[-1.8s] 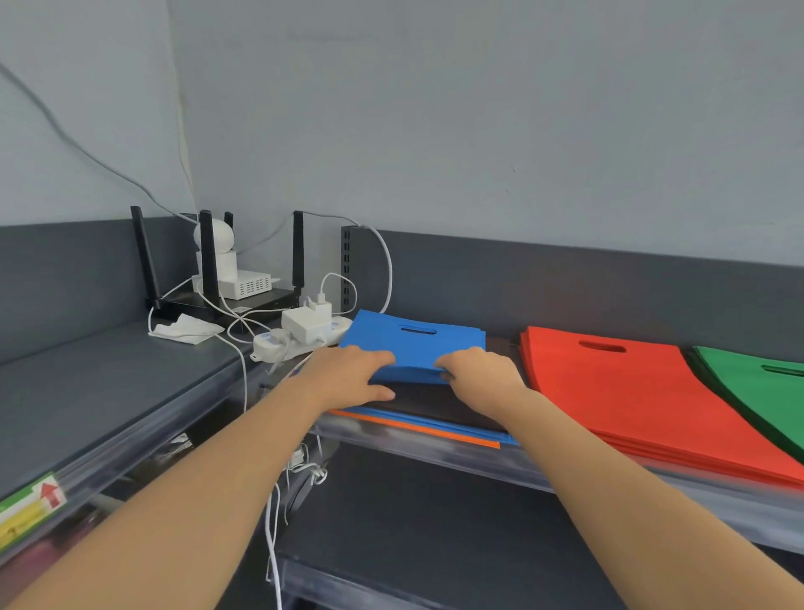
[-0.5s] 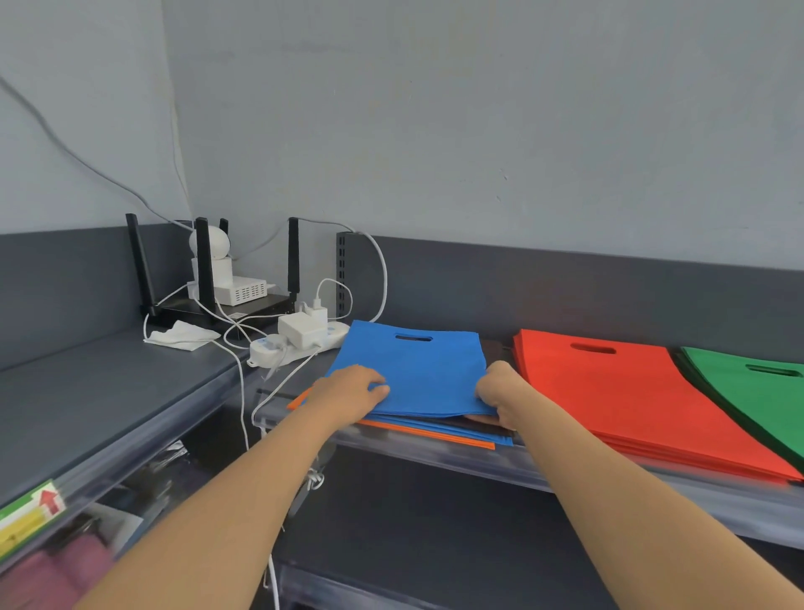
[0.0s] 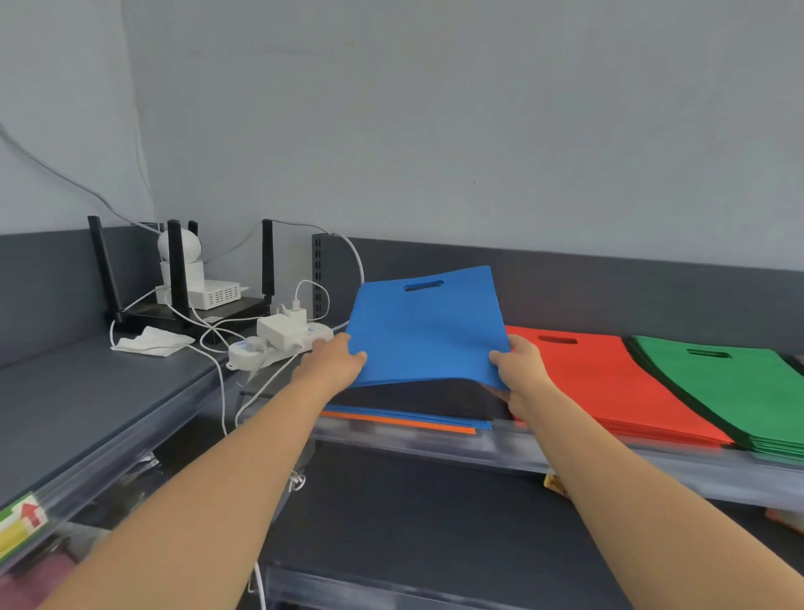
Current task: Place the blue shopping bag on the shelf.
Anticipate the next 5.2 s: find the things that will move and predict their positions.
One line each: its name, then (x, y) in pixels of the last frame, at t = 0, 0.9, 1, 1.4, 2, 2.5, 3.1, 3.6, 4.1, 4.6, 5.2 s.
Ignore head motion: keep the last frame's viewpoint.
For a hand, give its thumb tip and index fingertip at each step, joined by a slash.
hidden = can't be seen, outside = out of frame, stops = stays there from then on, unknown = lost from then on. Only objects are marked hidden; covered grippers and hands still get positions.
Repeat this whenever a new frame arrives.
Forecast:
blue shopping bag: (427, 330) (695, 335) (729, 329) outside outside outside outside outside outside stops
left hand: (363, 351)/(346, 336) (628, 360)/(631, 337) (655, 357)/(652, 329) (803, 352)/(799, 326) outside outside outside outside outside outside outside
right hand: (494, 358)/(485, 340) outside/(782, 349) outside outside outside outside outside outside outside outside outside

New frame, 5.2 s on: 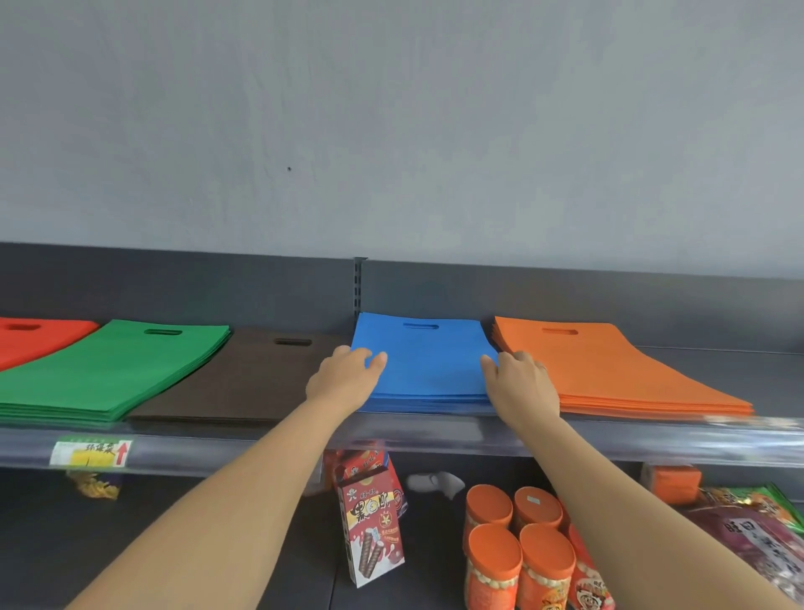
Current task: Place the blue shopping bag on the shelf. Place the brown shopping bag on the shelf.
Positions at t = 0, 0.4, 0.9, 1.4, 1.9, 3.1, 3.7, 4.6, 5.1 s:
left hand: (381, 350)/(371, 356) (359, 355)/(360, 343) (104, 362)/(102, 344) outside outside outside outside outside outside
right hand: (498, 362)/(497, 378) (454, 363)/(456, 356) (203, 355)/(223, 335) outside outside outside outside outside outside

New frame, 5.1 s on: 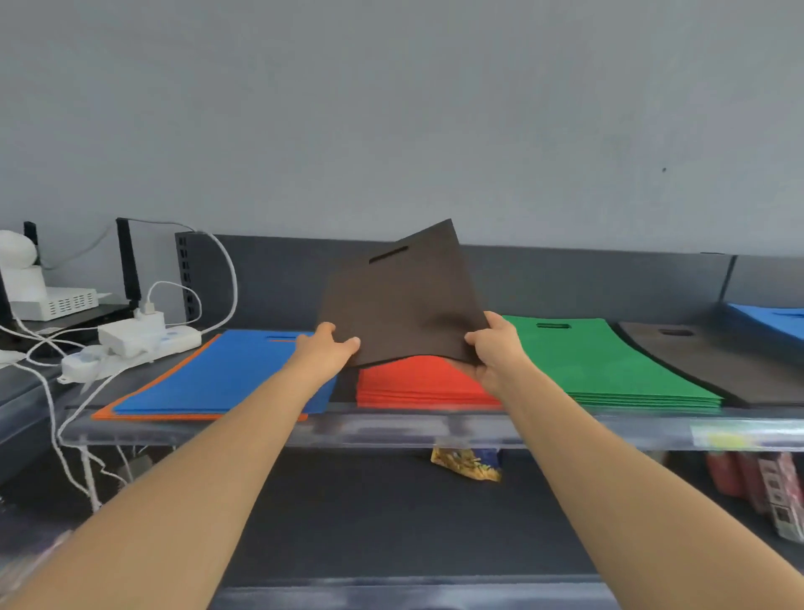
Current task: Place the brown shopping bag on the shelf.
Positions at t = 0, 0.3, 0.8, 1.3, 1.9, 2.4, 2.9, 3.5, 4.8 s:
brown shopping bag: (402, 302) (545, 329) (666, 330) (687, 347) (674, 365) (662, 368) (655, 366) (658, 351) (658, 351)
left hand: (355, 337)/(332, 324) (505, 365)/(491, 312) (660, 329)/(646, 323) (688, 341)/(656, 306) (693, 357)/(685, 336) (696, 370)/(697, 366) (704, 374)/(672, 363) (799, 405)/(749, 378) (682, 358)/(662, 350)
right hand: (466, 345)/(459, 311) (656, 365)/(639, 334) (795, 352)/(781, 343) outside outside (769, 376)/(755, 375) (771, 374)/(753, 369) outside/(770, 375) (709, 355)/(686, 352)

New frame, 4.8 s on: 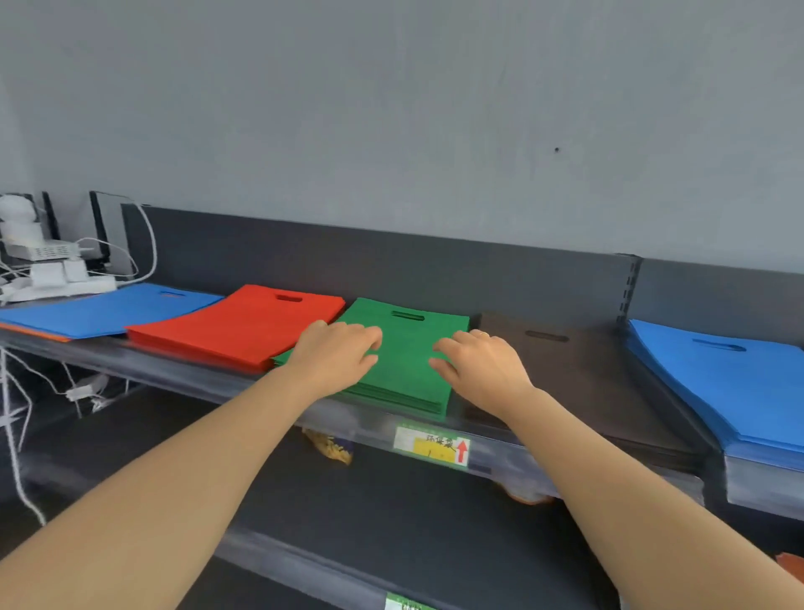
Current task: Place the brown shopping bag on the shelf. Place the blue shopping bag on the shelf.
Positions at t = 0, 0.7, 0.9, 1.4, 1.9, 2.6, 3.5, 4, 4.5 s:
blue shopping bag: (113, 309) (113, 309) (113, 309) (106, 308) (104, 310) (108, 298) (104, 307) (107, 300) (240, 283)
left hand: (380, 346)/(380, 337) (0, 316)/(18, 313) (3, 315)/(22, 310) (41, 331)/(70, 318) (42, 336)/(64, 327) (58, 309)/(52, 314) (50, 334)/(44, 323) (57, 299)/(67, 304) (162, 293)/(172, 280)
right hand: (430, 351)/(439, 348) (91, 319)/(108, 312) (70, 311)/(77, 301) (44, 330)/(73, 320) (45, 338)/(68, 321) (88, 308)/(87, 304) (103, 313)/(112, 322) (94, 317)/(97, 301) (217, 306)/(222, 283)

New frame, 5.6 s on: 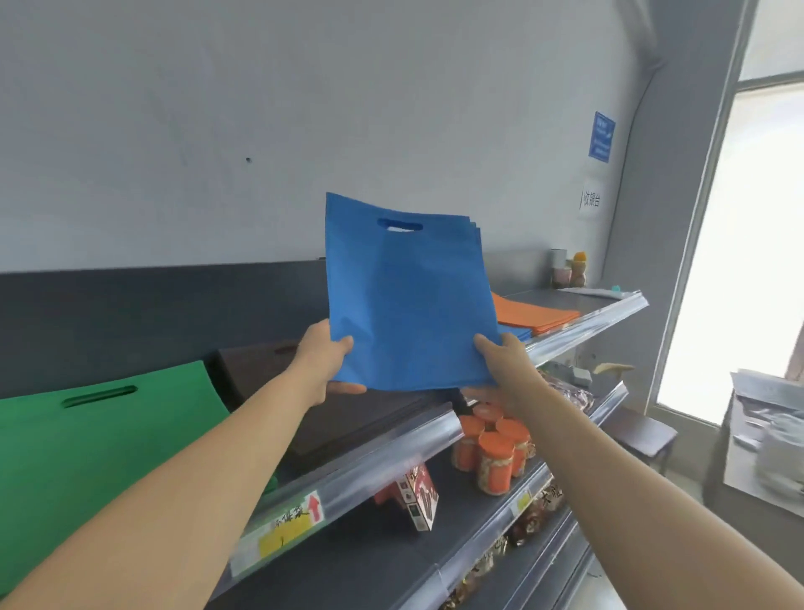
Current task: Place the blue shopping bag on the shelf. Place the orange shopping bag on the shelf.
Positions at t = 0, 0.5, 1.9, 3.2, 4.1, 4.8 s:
blue shopping bag: (407, 301) (447, 289) (454, 327) (439, 327) stops
left hand: (350, 338)/(360, 322) (420, 317)/(411, 303) (431, 341)/(442, 328) (450, 322)/(442, 327) unknown
right hand: (475, 338)/(476, 339) (517, 317)/(501, 303) (511, 320)/(496, 320) (495, 313)/(484, 317) outside unknown

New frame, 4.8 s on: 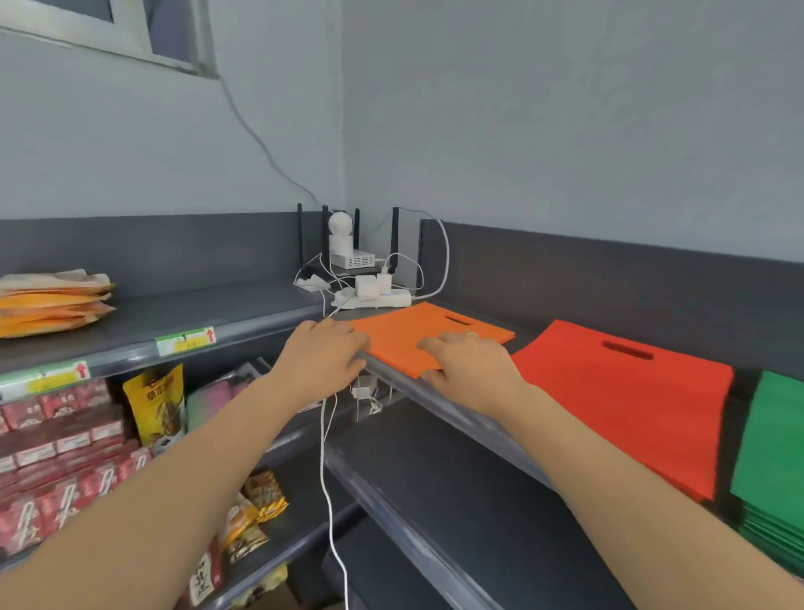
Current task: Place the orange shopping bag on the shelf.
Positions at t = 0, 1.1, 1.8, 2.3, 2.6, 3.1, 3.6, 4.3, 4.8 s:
orange shopping bag: (415, 333) (414, 326) (401, 343) (582, 334) outside hidden hidden hidden hidden
left hand: (365, 351)/(371, 339) (392, 334)/(382, 337) (380, 351)/(396, 359) (497, 329)/(480, 306) (718, 409)/(700, 420) outside unknown
right hand: (425, 362)/(417, 338) (424, 346)/(425, 357) (438, 372)/(437, 360) (646, 404)/(640, 370) outside unknown

